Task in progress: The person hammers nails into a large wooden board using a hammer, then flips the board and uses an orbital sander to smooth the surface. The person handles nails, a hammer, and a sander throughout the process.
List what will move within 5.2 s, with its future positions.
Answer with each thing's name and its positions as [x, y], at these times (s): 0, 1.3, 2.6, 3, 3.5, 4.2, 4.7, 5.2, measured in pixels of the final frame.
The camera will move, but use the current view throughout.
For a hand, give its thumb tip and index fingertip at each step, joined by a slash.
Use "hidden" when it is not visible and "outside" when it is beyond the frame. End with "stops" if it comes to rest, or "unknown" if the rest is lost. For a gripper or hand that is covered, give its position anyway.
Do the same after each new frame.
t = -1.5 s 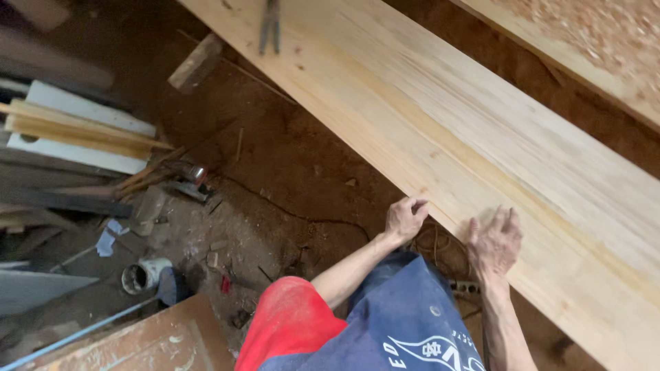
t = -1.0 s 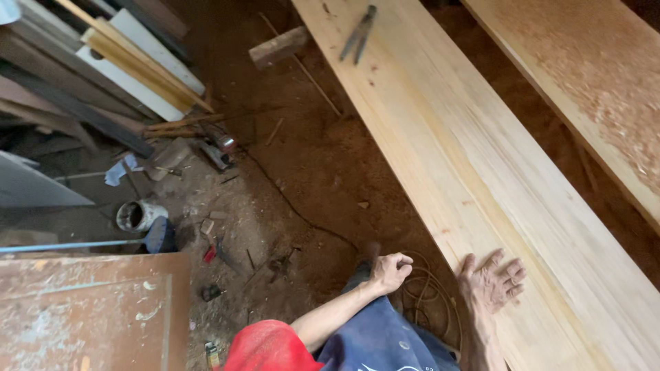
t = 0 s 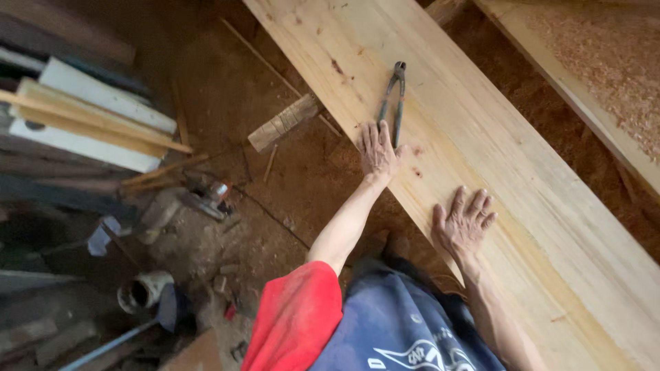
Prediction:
dark metal pincers: [394, 98] [394, 98] [400, 102] [395, 115] [385, 200] [383, 274] [346, 323] outside
left hand: [403, 145]/[382, 120] [339, 23]/[331, 12] [339, 56]/[347, 48] [358, 112]/[364, 107] [351, 73]/[350, 72] [385, 262]/[385, 263] [360, 344]/[360, 342] [371, 363]/[374, 356]
right hand: [438, 207]/[464, 188] [345, 18]/[346, 17] [409, 112]/[399, 116] [378, 125]/[395, 137] [369, 205]/[370, 214] [383, 273]/[378, 266] [356, 337]/[348, 323] outside

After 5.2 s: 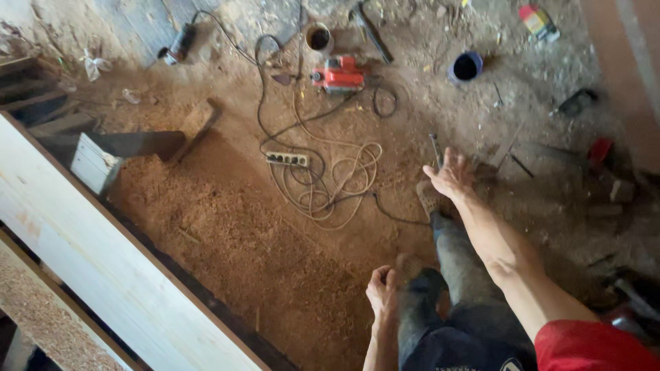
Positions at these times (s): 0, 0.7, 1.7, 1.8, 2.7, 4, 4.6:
left hand: [391, 271]/[388, 268] [305, 203]/[306, 202] outside outside outside unknown
right hand: [428, 167]/[448, 153] [411, 127]/[422, 127] outside outside unknown

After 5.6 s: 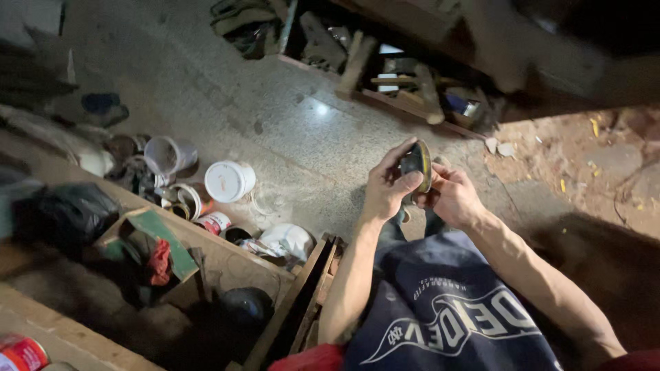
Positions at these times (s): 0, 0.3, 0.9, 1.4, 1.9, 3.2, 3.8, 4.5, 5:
black sanding pad with yellow rim: [417, 167] [503, 191] outside outside outside outside outside outside outside
left hand: [418, 178]/[411, 141] [533, 224]/[512, 166] outside outside outside outside outside outside outside
right hand: [429, 171]/[417, 173] [522, 197]/[492, 202] outside outside outside outside outside outside outside

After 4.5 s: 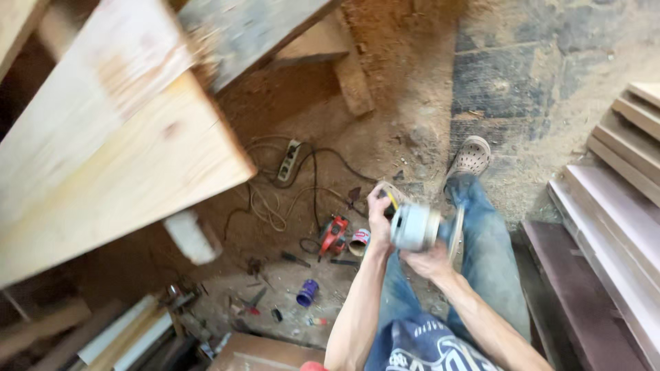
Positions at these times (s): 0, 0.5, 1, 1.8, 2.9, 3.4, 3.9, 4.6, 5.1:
angle grinder with red collar: [418, 233] [337, 271] [331, 287] [193, 270] [68, 291] [89, 283] [113, 256] [152, 223] [170, 184]
black sanding pad with yellow rim: [390, 201] [361, 238] [334, 273] [166, 151] hidden [158, 164] stops
black sanding pad with worn pale disc: [454, 231] [345, 232] [321, 233] [184, 181] [53, 211] [94, 190] [138, 162] [175, 131] [194, 98]
left hand: [384, 198]/[383, 183] [322, 238]/[329, 228] [329, 270]/[321, 272] [175, 151]/[146, 153] [67, 241]/[54, 248] [122, 223]/[64, 226] [147, 206]/[105, 195] [171, 169]/[145, 151] [194, 132]/[162, 112]
right hand: [399, 250]/[410, 217] [359, 291]/[356, 258] [368, 302]/[359, 274] [246, 290]/[226, 228] [82, 219]/[103, 191] [88, 237]/[55, 167] [137, 193]/[124, 146] [190, 173]/[161, 102] [214, 146]/[203, 117]

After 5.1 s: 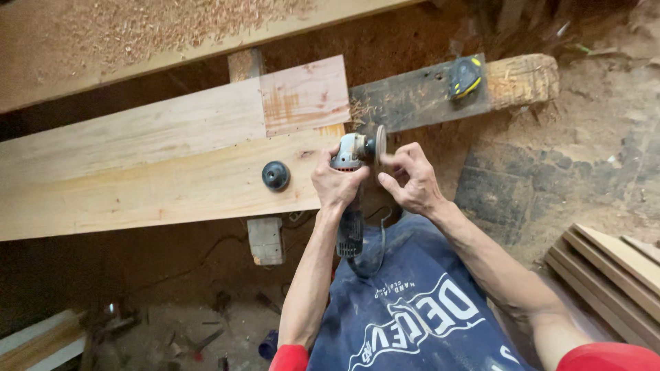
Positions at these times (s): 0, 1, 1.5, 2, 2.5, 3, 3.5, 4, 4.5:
angle grinder with red collar: [350, 192] [362, 164] [362, 163] [359, 166] [361, 165] [338, 182] [283, 249] [228, 263] [227, 261]
black sanding pad with yellow rim: [275, 175] [275, 175] [275, 175] [275, 175] [275, 175] [275, 175] [274, 175] [255, 209] [225, 219]
black sanding pad with worn pale disc: [377, 147] [388, 116] [386, 113] [381, 116] [388, 120] [406, 103] stops
left hand: [364, 166]/[340, 147] [375, 136]/[351, 120] [374, 135]/[347, 120] [371, 137]/[345, 123] [373, 138]/[348, 125] [340, 151]/[315, 144] [266, 222]/[246, 228] [224, 237]/[203, 232] [228, 237]/[205, 226]
right hand: [383, 178]/[385, 160] [393, 135]/[397, 115] [386, 137]/[394, 126] [383, 133]/[392, 127] [388, 123]/[398, 108] [417, 104]/[432, 88] [278, 187]/[276, 155] [242, 210]/[260, 196] [236, 225]/[231, 200]

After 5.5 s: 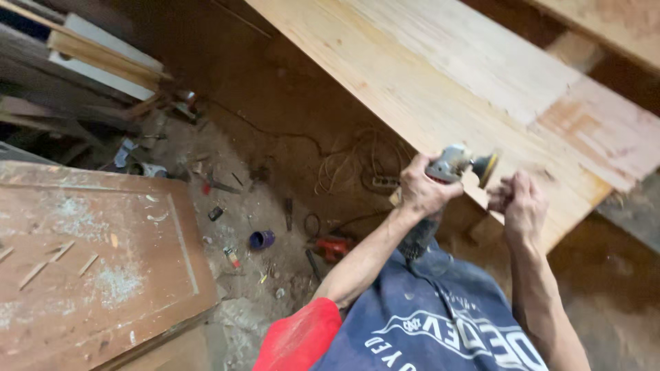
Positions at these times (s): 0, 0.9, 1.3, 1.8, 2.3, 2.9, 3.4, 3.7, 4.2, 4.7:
angle grinder with red collar: [433, 196] [377, 156] [360, 149] [392, 148] [442, 158] [417, 96] [422, 102] [433, 102] [482, 136] [551, 199]
black sanding pad with yellow rim: [486, 167] [422, 138] [399, 129] [445, 128] [476, 119] [430, 51] [435, 51] [443, 54] [501, 89] [588, 157]
left hand: [460, 183]/[438, 155] [400, 150]/[398, 123] [381, 140]/[384, 118] [383, 138]/[403, 125] [409, 192]/[421, 159] [399, 132]/[404, 113] [406, 135]/[407, 111] [421, 139]/[417, 116] [438, 87]/[446, 61] [445, 89]/[456, 64]
right hand: [523, 174]/[503, 181] [445, 182]/[431, 175] [344, 153]/[378, 145] [372, 143]/[408, 143] [460, 153]/[457, 150] [429, 80]/[426, 102] [436, 84]/[432, 101] [426, 79]/[446, 104] [475, 119]/[507, 136] [548, 179]/[563, 196]

